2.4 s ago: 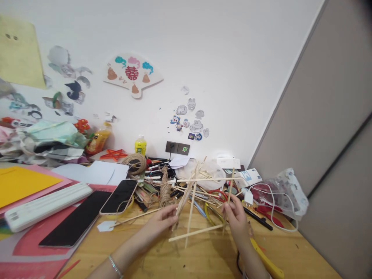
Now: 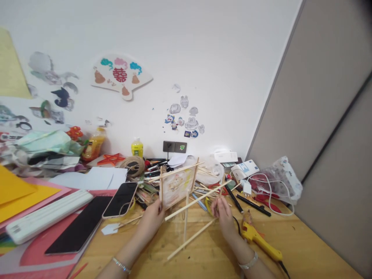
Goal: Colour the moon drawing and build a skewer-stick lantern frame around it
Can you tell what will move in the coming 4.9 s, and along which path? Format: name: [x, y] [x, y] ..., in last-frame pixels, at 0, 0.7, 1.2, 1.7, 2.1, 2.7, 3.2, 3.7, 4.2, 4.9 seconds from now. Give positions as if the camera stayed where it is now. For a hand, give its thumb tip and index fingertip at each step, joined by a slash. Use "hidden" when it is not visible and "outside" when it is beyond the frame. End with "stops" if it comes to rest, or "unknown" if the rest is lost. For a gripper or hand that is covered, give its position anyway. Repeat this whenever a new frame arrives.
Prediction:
left hand: [168, 206]/[168, 208] [166, 206]/[169, 205] [167, 205]/[169, 207] [165, 201]/[163, 208] [165, 201]/[162, 209] [165, 201]/[162, 208] [164, 199]/[164, 200] [164, 199]/[164, 193] [163, 199]/[158, 188] [168, 203]/[169, 198]

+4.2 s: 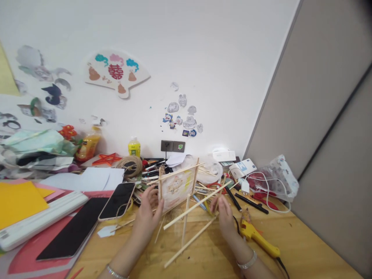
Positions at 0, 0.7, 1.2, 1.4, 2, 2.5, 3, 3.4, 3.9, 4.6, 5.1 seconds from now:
skewer frame with coloured drawing: [177, 188] [178, 188] [180, 188] [179, 187] [178, 186] [179, 187] [179, 187] [180, 188] [180, 189] [172, 188] [169, 186]
bare square skewer frame: [201, 219] [196, 214] [190, 209] [189, 219] [197, 213] [200, 217] [200, 217] [200, 217] [197, 217] [180, 215] [176, 214]
left hand: [162, 199]/[156, 188] [166, 203]/[168, 198] [164, 203]/[167, 208] [164, 203]/[168, 207] [164, 203]/[170, 200] [161, 207]/[165, 208] [162, 207]/[168, 203] [164, 205]/[170, 203] [178, 227]/[173, 196] [164, 205]/[164, 188] [157, 205]/[158, 187]
right hand: [219, 197]/[214, 207] [212, 198]/[209, 204] [206, 201]/[204, 192] [206, 202]/[206, 191] [215, 199]/[216, 192] [218, 199]/[218, 197] [216, 200]/[216, 200] [217, 200]/[216, 200] [213, 200]/[212, 199] [202, 205]/[197, 199] [201, 173]/[203, 169]

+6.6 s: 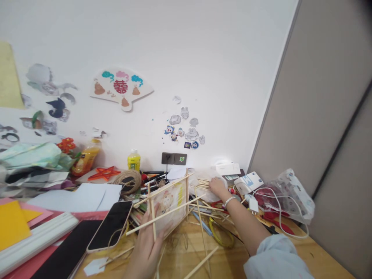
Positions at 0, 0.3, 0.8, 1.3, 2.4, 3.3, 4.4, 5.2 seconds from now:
skewer frame with coloured drawing: [170, 205] [171, 206] [171, 207] [170, 207] [175, 209] [175, 209] [170, 229] [157, 239]
bare square skewer frame: [178, 238] [179, 239] [180, 241] [178, 241] [196, 238] [193, 255] [206, 240] [204, 247]
single wooden skewer: hidden hidden [222, 171] [198, 179] [207, 179] [201, 183] [176, 178] [179, 189]
left hand: [159, 230]/[158, 207] [158, 231]/[157, 208] [160, 231]/[158, 207] [160, 229]/[160, 206] [159, 226]/[166, 213] [171, 232]/[165, 211] [178, 177]/[179, 176] [170, 174]/[175, 183]
right hand: [208, 188]/[209, 183] [208, 188]/[208, 182] [228, 173]/[228, 175] [198, 187]/[199, 194] [215, 191]/[218, 196] [214, 200]/[207, 192] [191, 191]/[184, 187] [193, 196]/[189, 194]

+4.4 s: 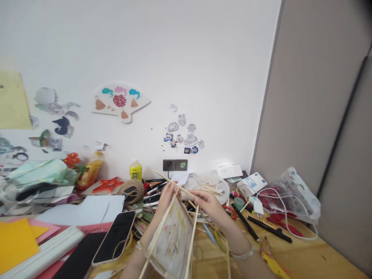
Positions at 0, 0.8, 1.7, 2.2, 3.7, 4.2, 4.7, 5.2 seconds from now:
skewer frame with coloured drawing: [172, 237] [160, 248] [143, 245] [160, 247] [164, 247] [159, 247] [160, 248] [155, 252]
bare square skewer frame: [208, 246] [206, 254] [202, 243] [210, 246] [221, 243] [221, 246] [219, 246] [226, 249]
single wooden skewer: [176, 185] [179, 196] [172, 181] [169, 188] [189, 185] [186, 187] stops
left hand: [177, 183]/[179, 183] [170, 181]/[175, 190] [151, 177]/[153, 184] [163, 180]/[165, 186] [171, 184]/[173, 190] [165, 178]/[167, 185] [170, 180]/[171, 186] [166, 185]/[174, 183]
right hand: [191, 198]/[184, 193] [192, 203]/[189, 200] [208, 185]/[206, 180] [194, 188]/[195, 183] [210, 178]/[208, 182] [207, 183]/[209, 181] [208, 181]/[210, 185] [209, 184]/[211, 187]

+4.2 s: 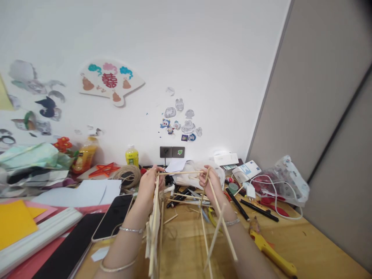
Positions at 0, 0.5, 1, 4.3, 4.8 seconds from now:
skewer frame with coloured drawing: [155, 226] [156, 227] [151, 230] [147, 227] [156, 227]

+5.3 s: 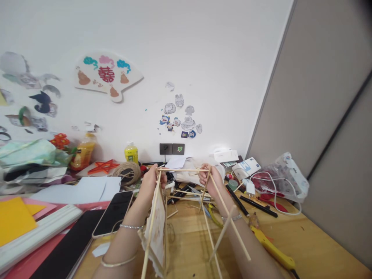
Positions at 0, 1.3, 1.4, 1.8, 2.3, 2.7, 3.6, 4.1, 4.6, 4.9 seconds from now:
skewer frame with coloured drawing: [157, 226] [156, 228] [159, 226] [157, 228] [156, 228] [155, 228] [156, 228] [154, 229] [154, 232] [153, 237]
bare square skewer frame: [219, 222] [219, 223] [219, 223] [219, 223] [222, 222] [221, 222] [216, 224] [219, 224] [222, 228] [229, 233]
single wooden skewer: [183, 170] [183, 172] [183, 172] [183, 172] [184, 171] [185, 171] [185, 171] [186, 171] [190, 169] [193, 172]
left hand: [159, 166]/[167, 171] [162, 170]/[167, 171] [162, 168]/[163, 172] [159, 165]/[161, 175] [160, 171]/[163, 176] [161, 172]/[163, 175] [162, 171]/[162, 175] [164, 172]/[164, 176] [163, 166]/[165, 176] [161, 164]/[162, 178]
right hand: [204, 167]/[204, 168] [204, 166]/[204, 167] [203, 166]/[204, 167] [202, 167]/[203, 168] [205, 166]/[205, 168] [206, 166]/[208, 168] [206, 167]/[207, 168] [207, 167]/[208, 168] [215, 163]/[218, 164] [226, 165]/[230, 166]

